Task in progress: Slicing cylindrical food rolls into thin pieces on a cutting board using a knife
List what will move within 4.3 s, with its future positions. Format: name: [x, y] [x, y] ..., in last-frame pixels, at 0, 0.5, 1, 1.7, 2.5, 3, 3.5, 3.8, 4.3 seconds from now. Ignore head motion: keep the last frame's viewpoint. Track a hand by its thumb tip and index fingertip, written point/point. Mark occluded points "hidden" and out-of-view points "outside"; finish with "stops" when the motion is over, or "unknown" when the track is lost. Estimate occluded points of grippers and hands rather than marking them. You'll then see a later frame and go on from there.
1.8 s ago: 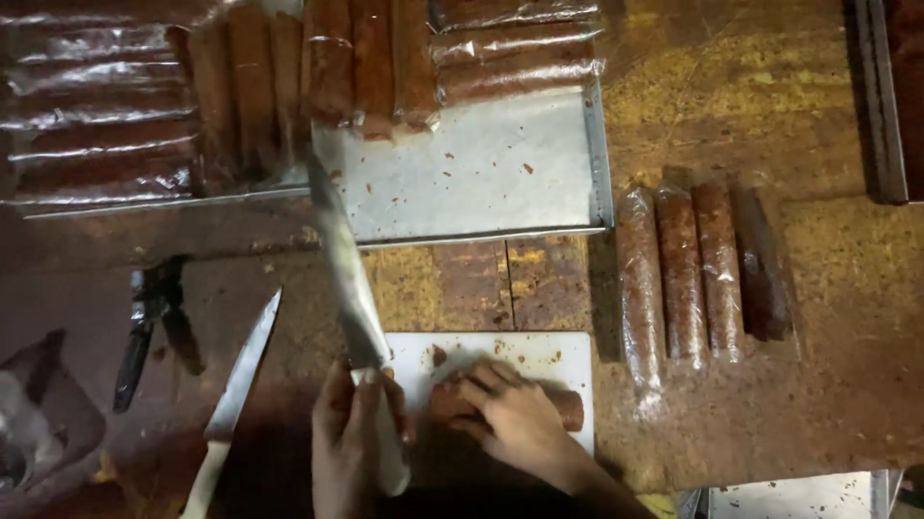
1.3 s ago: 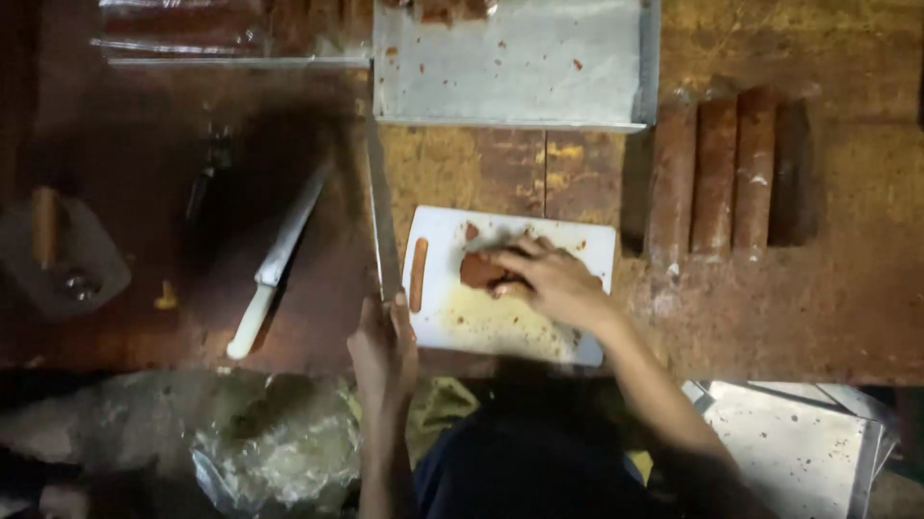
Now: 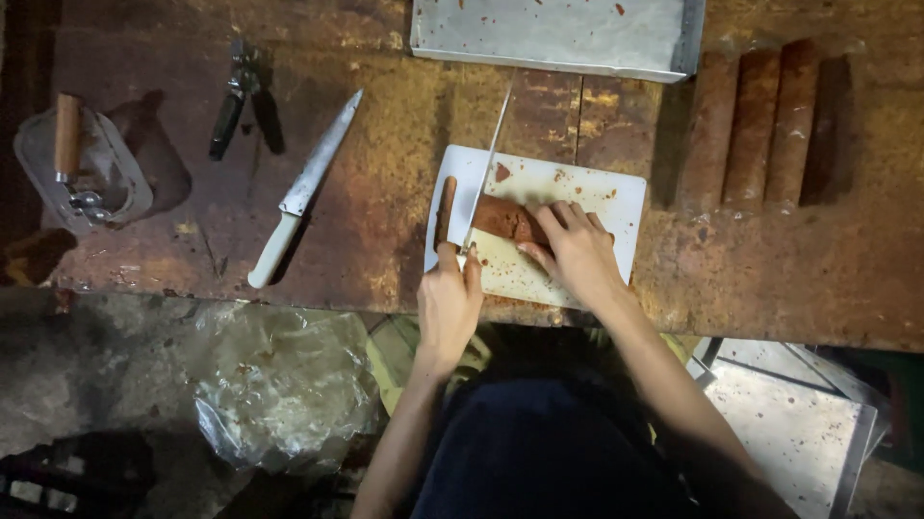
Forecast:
long knife with white handle: [479, 195] [505, 184] [502, 180] [484, 239] [498, 228] [511, 210] [512, 206] [506, 223] [474, 298]
left hand: [471, 257]/[461, 259] [495, 245]/[478, 250] [492, 237]/[477, 245] [479, 274]/[463, 283] [493, 276]/[476, 284] [504, 255]/[489, 266] [505, 251]/[491, 265] [499, 266]/[484, 274] [462, 351]/[446, 354]
right hand: [523, 248]/[529, 216] [507, 245]/[509, 222] [508, 242]/[513, 231] [503, 236]/[506, 226] [517, 253]/[523, 217] [509, 240]/[517, 227] [511, 241]/[517, 227] [512, 238]/[516, 229] [510, 242]/[514, 237]

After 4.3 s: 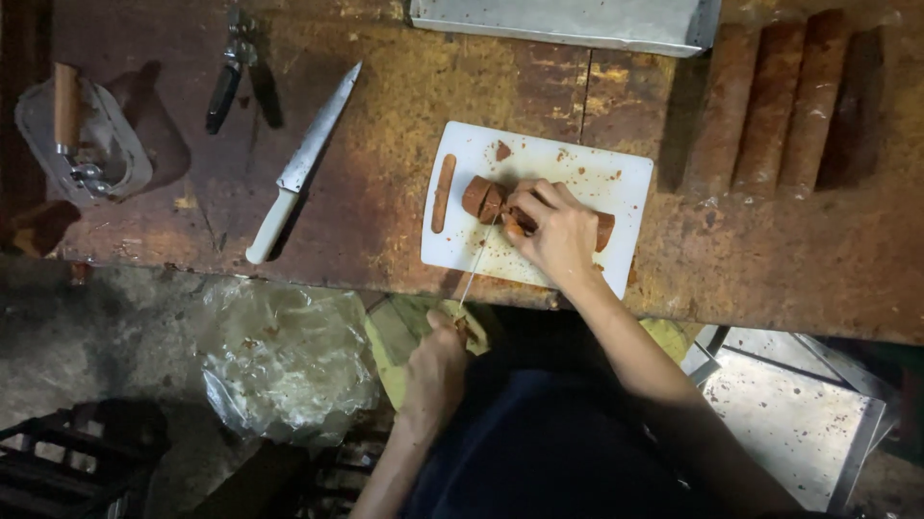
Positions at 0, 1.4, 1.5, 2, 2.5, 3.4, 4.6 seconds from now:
long knife with white handle: [471, 277] [515, 202] [530, 200] [539, 185] [488, 275] [544, 197] [524, 258]
brown food roll: [537, 216] [544, 216] [545, 216] [546, 212] [541, 208] [542, 219] [557, 195]
left hand: [458, 329]/[442, 332] [506, 253]/[489, 261] [517, 247]/[500, 256] [528, 226]/[512, 238] [472, 330]/[453, 332] [529, 243]/[511, 259] [514, 302]/[489, 302]
right hand: [507, 220]/[511, 214] [539, 238]/[547, 208] [544, 239]/[556, 210] [543, 234]/[555, 213] [543, 231]/[556, 209] [549, 251]/[557, 222] [579, 232]/[591, 213]

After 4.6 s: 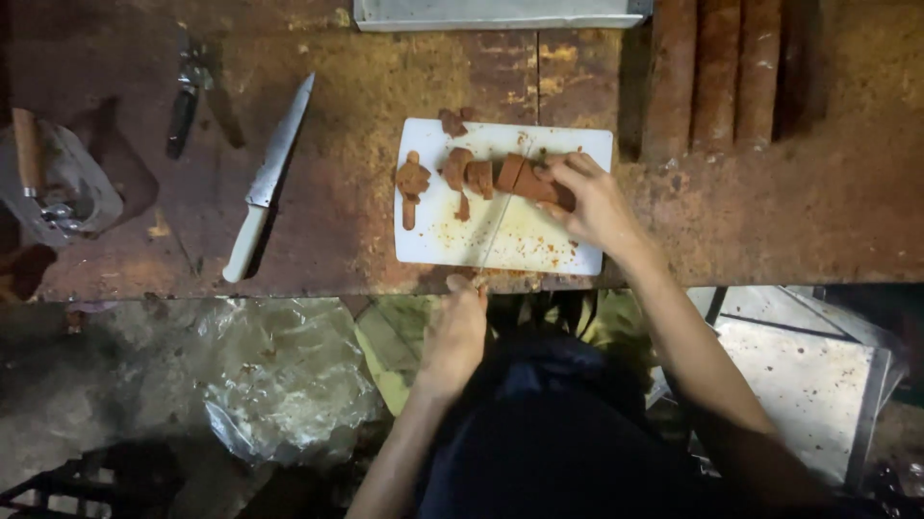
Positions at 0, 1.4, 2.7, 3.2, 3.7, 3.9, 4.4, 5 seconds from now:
long knife with white handle: [489, 242] [515, 185] [532, 192] [509, 249] [522, 211] [540, 201] [546, 199] [539, 210]
brown food roll: [511, 176] [496, 201] [511, 204] stops
left hand: [484, 287]/[462, 291] [513, 240]/[496, 244] [526, 245]/[505, 253] [508, 300]/[484, 305] [513, 256]/[496, 257] [530, 261]/[510, 267] [538, 245]/[518, 252] [521, 255]/[513, 254]
right hand: [538, 210]/[546, 188] [522, 232]/[522, 212] [536, 239]/[543, 207] [536, 229]/[541, 210] [540, 241]/[548, 212] [550, 237]/[553, 211] [547, 242]/[553, 218] [552, 244]/[563, 212]

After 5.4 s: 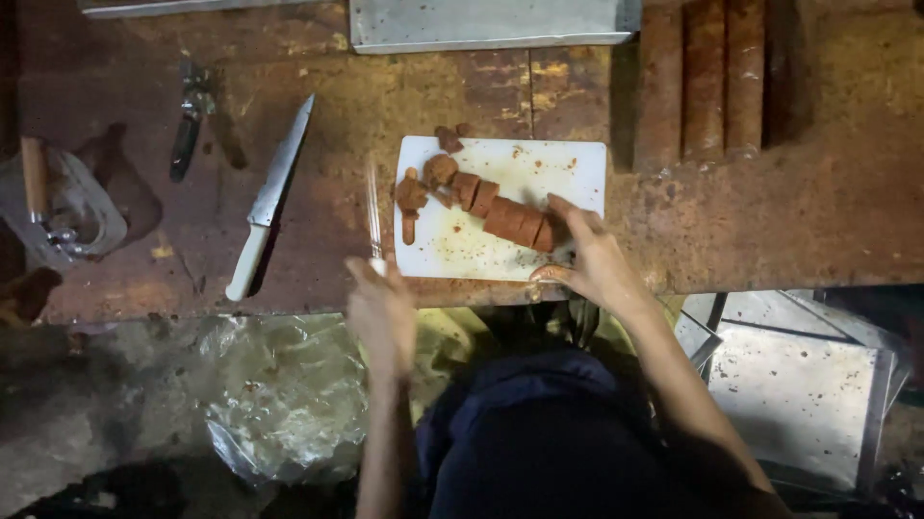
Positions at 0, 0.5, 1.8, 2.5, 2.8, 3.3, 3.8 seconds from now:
long knife with white handle: [377, 245] [336, 215] stops
brown food roll: [495, 212] [457, 205] [484, 207] [514, 91] outside [540, 7] [565, 12]
left hand: [396, 260]/[359, 264] [391, 222]/[406, 169] [432, 207]/[448, 170] [499, 120]/[493, 65] [527, 15]/outside [503, 12]/outside [508, 28]/outside
right hand: [536, 281]/[553, 201] [404, 185]/[420, 152] [517, 272]/[517, 204] [539, 127]/[544, 83] [564, 14]/outside [554, 2]/outside outside

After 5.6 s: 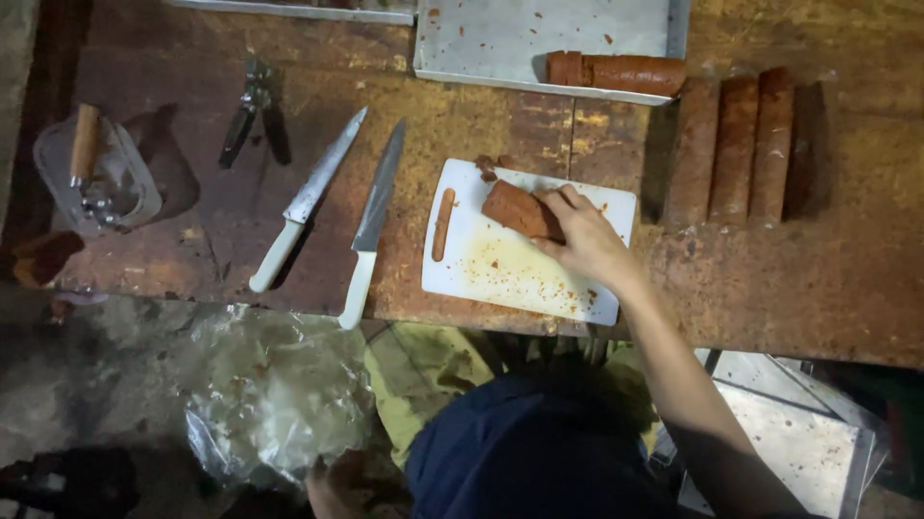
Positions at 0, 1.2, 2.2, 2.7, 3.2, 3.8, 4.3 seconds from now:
long knife with white handle: [371, 223] [471, 205] [440, 289] [473, 223] [485, 221] [467, 274] [502, 219]
brown food roll: [541, 223] [526, 236] stops
left hand: [358, 474]/[359, 441] [472, 248]/[460, 252] [442, 338]/[428, 320] [470, 286]/[455, 287] [487, 262]/[471, 274] [473, 318]/[452, 326] [502, 265]/[485, 270]
right hand: [532, 244]/[535, 191] [486, 256]/[490, 218] [490, 256]/[493, 228] [504, 259]/[509, 224] [504, 258]/[513, 224] [521, 266]/[526, 231] [519, 259]/[530, 229]

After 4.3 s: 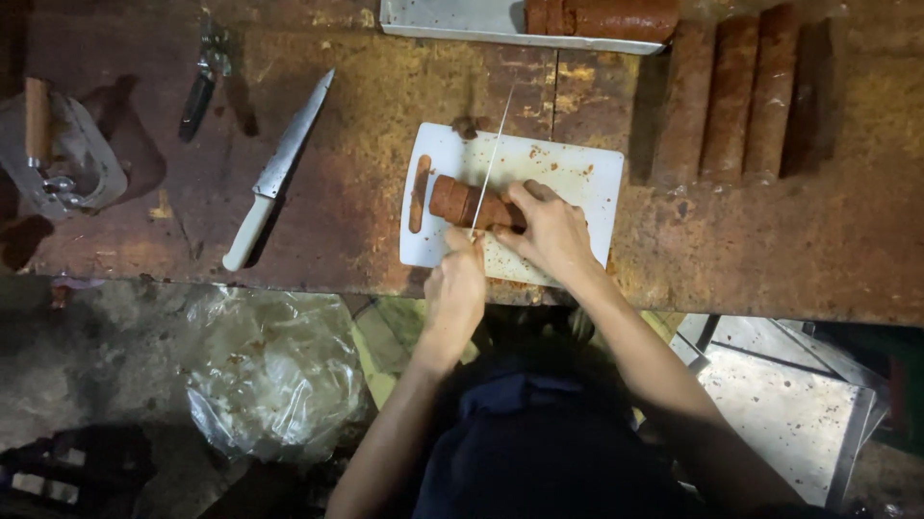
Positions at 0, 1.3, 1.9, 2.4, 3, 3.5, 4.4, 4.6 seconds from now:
long knife with white handle: [482, 196] [464, 295] [532, 188] [477, 295] [539, 202] [518, 251] [575, 201] [573, 199]
brown food roll: [502, 216] [499, 214] [506, 205] [505, 211] [509, 208] [509, 208] [522, 200] [520, 198]
left hand: [480, 245]/[465, 251] [457, 352]/[439, 348] [528, 236]/[507, 245] [475, 347]/[453, 355] [534, 253]/[512, 261] [511, 296]/[492, 300] [564, 244]/[537, 251] [564, 246]/[539, 253]
right hand: [499, 239]/[509, 206] [517, 243]/[528, 206] [541, 249]/[549, 218] [538, 247]/[548, 217] [549, 253]/[560, 221] [549, 252]/[564, 225] [569, 254]/[581, 227] [570, 249]/[580, 224]

